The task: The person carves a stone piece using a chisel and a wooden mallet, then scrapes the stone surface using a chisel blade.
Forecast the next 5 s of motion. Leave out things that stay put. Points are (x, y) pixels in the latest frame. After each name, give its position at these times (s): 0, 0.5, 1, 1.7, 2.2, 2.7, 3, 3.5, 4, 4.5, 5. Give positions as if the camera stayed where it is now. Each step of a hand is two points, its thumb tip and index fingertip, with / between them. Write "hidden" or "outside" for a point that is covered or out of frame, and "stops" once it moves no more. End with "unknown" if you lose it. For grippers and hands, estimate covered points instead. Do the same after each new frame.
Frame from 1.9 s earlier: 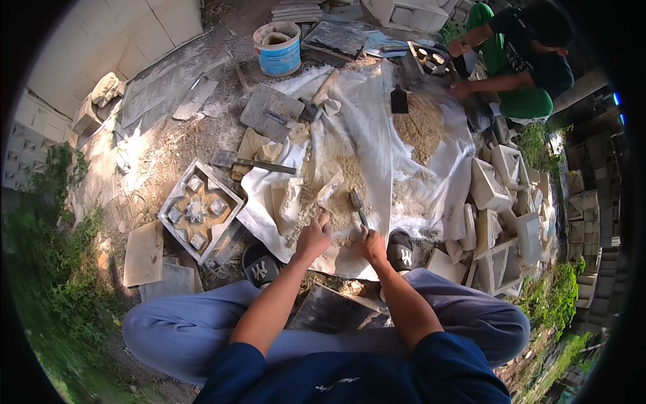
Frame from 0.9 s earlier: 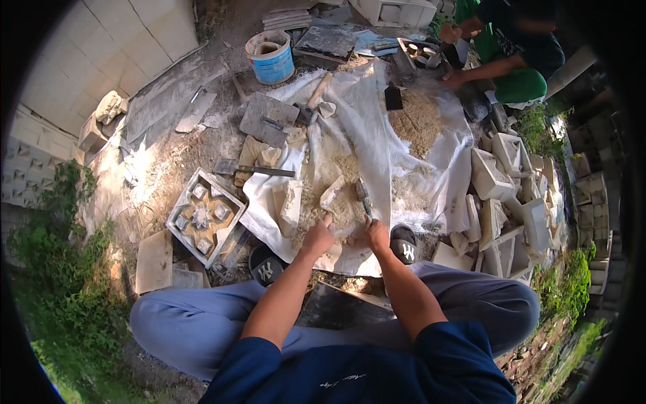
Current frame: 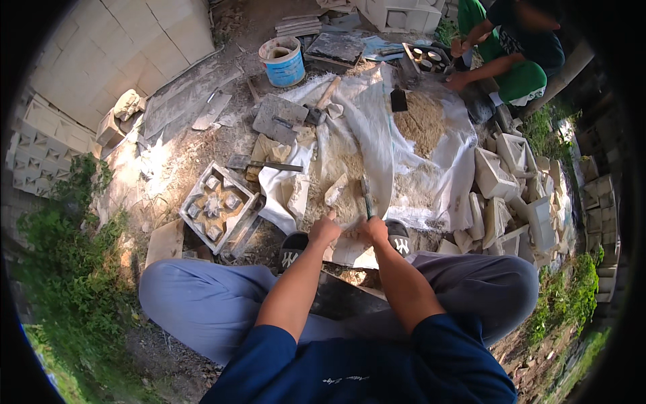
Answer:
small hammer with green handle: (366, 195) (379, 164) (373, 184) (377, 182) (378, 182) (377, 185) (342, 196) (358, 199) (343, 206) (338, 209) (335, 211)
trowel with wooden handle: (334, 197) (332, 185) (340, 154) (341, 160) (344, 175) (323, 187) (319, 188) (323, 196) (319, 207) (319, 212) (318, 213)
left hand: (339, 226)/(332, 221) (334, 210)/(325, 203) (337, 178)/(327, 170) (325, 188)/(324, 175) (329, 202)/(328, 190) (316, 216)/(310, 205) (318, 219)/(313, 209) (319, 230)/(314, 217) (329, 237)/(323, 225) (331, 242)/(325, 229) (332, 240)/(326, 232)
right hand: (365, 215)/(371, 222) (378, 188)/(377, 198) (374, 200)/(373, 218) (379, 197)/(373, 212) (378, 196)/(371, 215) (377, 204)/(378, 215) (353, 217)/(358, 224) (360, 218)/(364, 229) (350, 227)/(356, 237) (348, 227)/(356, 237) (346, 230)/(354, 237)

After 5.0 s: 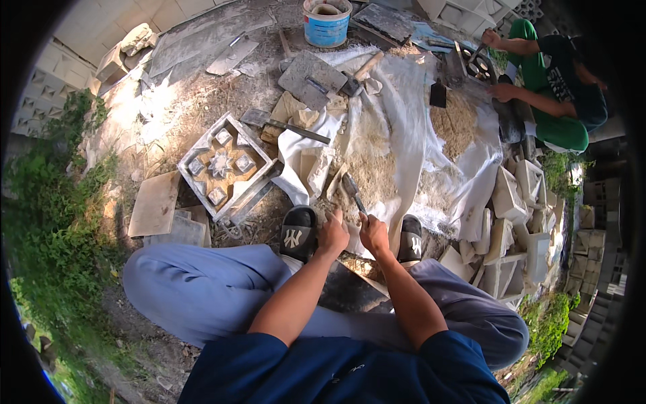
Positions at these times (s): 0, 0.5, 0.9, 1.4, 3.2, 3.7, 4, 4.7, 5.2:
small hammer with green handle: (353, 192) (354, 191) (351, 195) (356, 188) (356, 197) (377, 137) (361, 174) (368, 172) (383, 156)
left hand: (343, 222)/(338, 212) (344, 223)/(336, 210) (343, 224)/(332, 216) (345, 225)/(338, 213) (346, 225)/(341, 213) (351, 216)/(339, 203) (351, 216)/(338, 209) (356, 218)/(345, 202) (347, 220)/(338, 204)
right hand: (361, 215)/(366, 223) (363, 217)/(369, 225) (361, 217)/(368, 228) (365, 212)/(371, 224) (361, 219)/(366, 230) (379, 170)/(375, 184) (361, 195)/(363, 205) (372, 192)/(376, 200) (384, 182)/(383, 192)

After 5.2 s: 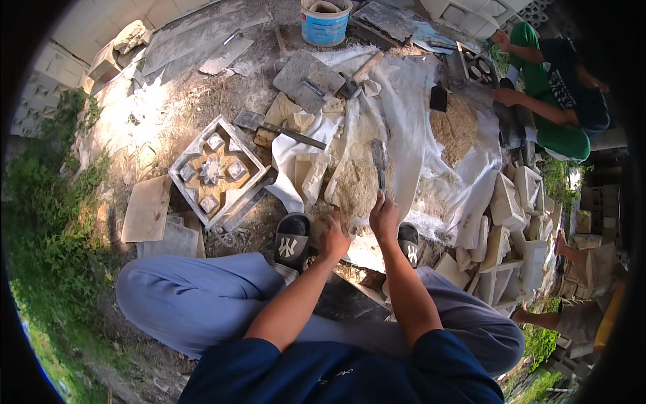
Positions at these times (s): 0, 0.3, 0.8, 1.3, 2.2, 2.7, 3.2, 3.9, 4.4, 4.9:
small hammer with green handle: (380, 164) (371, 180) (372, 184) (388, 179) (387, 175) (391, 176) (387, 162) (365, 161) (365, 167) (365, 184)
trowel with wooden handle: (331, 192) (333, 190) (335, 190) (332, 184) (341, 167) (337, 168) (335, 172) (335, 171) (328, 168) (331, 165)
left hand: (342, 228)/(332, 211) (345, 226)/(338, 211) (348, 229)/(335, 214) (339, 218)/(332, 196) (352, 164)/(348, 163) (349, 170)/(347, 168) (347, 176)/(346, 171) (348, 173)/(343, 171) (339, 170)/(336, 168) (346, 167)/(343, 167)
right hand: (381, 190)/(380, 201) (377, 201)/(379, 213) (376, 205)/(378, 214) (404, 191)/(406, 185) (404, 154)/(392, 173) (421, 153)/(409, 171) (429, 138)/(414, 163) (383, 133)/(376, 160) (374, 138)/(370, 165) (383, 157)/(378, 181)

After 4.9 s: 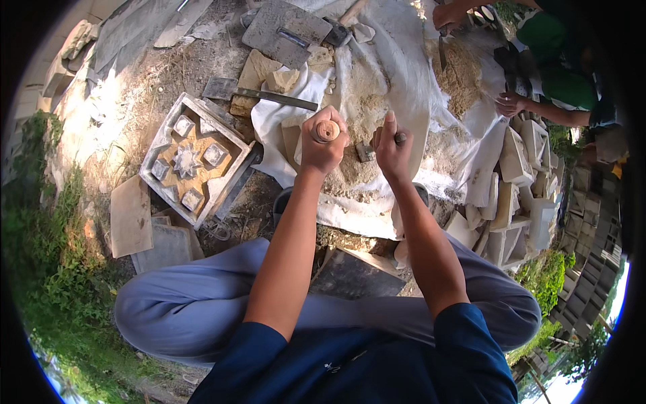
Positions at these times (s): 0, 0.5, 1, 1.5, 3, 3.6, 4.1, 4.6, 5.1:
small hammer with green handle: (369, 149) (383, 155) (374, 160) (368, 174) (374, 177) (368, 171) (360, 181) (363, 174) (358, 184)
right hand: (388, 115)/(385, 144) (414, 126)/(399, 152) (387, 126)/(384, 153) (377, 143)/(374, 168) (385, 148)/(386, 172) (380, 142)/(379, 166) (366, 154)/(368, 178) (374, 136)/(373, 164) (366, 152)/(365, 174)

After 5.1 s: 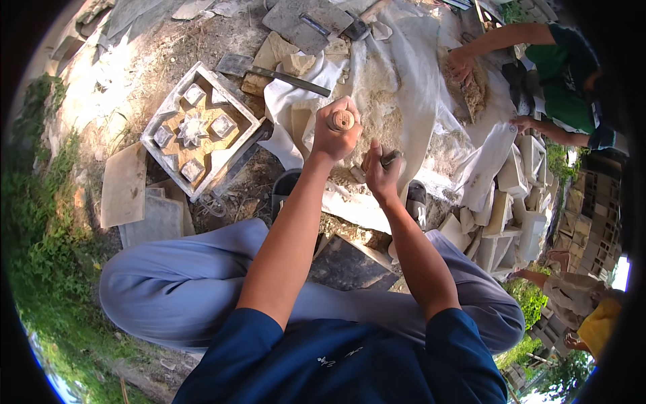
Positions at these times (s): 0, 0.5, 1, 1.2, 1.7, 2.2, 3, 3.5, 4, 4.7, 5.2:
small hammer with green handle: (361, 172) (352, 180) (346, 184) (357, 183) (357, 180) (361, 183) (409, 173) (409, 180) (405, 199) (417, 190) (418, 195)
trowel with wooden handle: (342, 121) (341, 121) (344, 123) (340, 121) (338, 123) (339, 123) (334, 118) (333, 118) (334, 115) (327, 117) (327, 117)
right hand: (372, 141)/(369, 163) (355, 156)/(360, 176) (343, 168)/(352, 187) (369, 154)/(370, 178) (369, 153)/(369, 176) (376, 155)/(375, 179) (457, 139)/(441, 170) (469, 152)/(448, 170) (433, 182)/(419, 205) (451, 173)/(434, 198) (458, 172)/(440, 199)

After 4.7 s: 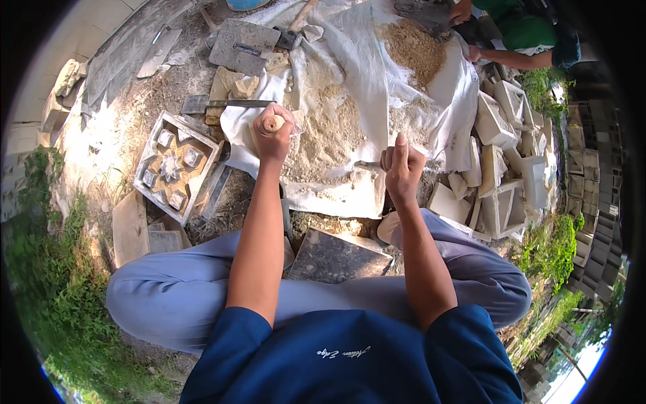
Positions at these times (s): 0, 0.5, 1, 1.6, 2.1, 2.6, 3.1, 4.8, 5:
small hammer with green handle: (373, 165) (375, 169) (367, 173) (365, 165) (367, 163) (367, 157) (367, 159) (322, 131) (323, 128)
right hand: (401, 137)/(395, 168) (408, 133)/(401, 166) (387, 142)/(384, 172) (394, 138)/(385, 166) (396, 130)/(388, 161) (393, 118)/(389, 151) (393, 112)/(390, 146) (330, 83)/(338, 116) (338, 90)/(342, 118)

